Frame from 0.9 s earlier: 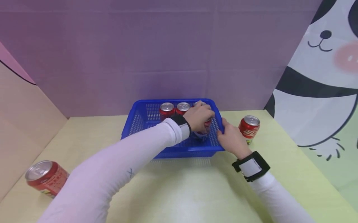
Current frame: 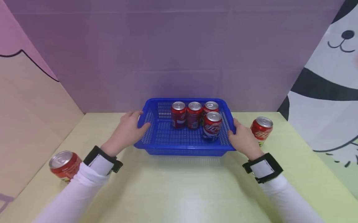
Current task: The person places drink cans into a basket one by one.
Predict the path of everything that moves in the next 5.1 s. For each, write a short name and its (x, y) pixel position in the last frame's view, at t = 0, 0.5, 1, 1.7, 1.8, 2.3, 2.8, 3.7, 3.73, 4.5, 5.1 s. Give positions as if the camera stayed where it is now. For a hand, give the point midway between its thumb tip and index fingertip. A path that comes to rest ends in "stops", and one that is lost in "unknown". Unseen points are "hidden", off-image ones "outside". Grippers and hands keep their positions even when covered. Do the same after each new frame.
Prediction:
red cola can: (261, 130) (261, 130) (261, 130) (261, 130) (261, 130) (261, 130) (255, 133) (254, 133) (255, 133) (255, 114) (237, 101)
right hand: (233, 124) (233, 124) (232, 123) (253, 109) (252, 111) (246, 128) (249, 133) (249, 132) (249, 132) (251, 113) (235, 99)

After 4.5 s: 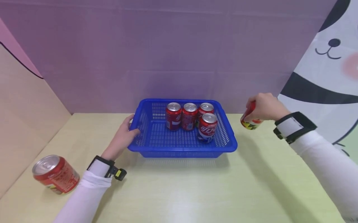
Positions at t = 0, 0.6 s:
red cola can: (252, 116) (236, 104)
right hand: (246, 115) (232, 101)

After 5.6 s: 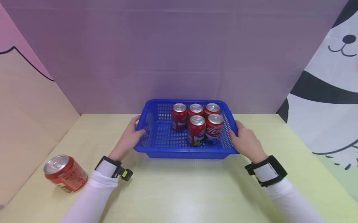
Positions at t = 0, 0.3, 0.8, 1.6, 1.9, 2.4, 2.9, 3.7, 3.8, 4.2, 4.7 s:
red cola can: (65, 173) (65, 173) (65, 173) (65, 173) (65, 173) (65, 173) (65, 173) (78, 173) (79, 164) (109, 124) (158, 118)
left hand: (143, 122) (143, 122) (143, 123) (137, 119) (119, 121) (96, 140) (90, 155) (83, 166) (83, 160) (112, 125) (160, 118)

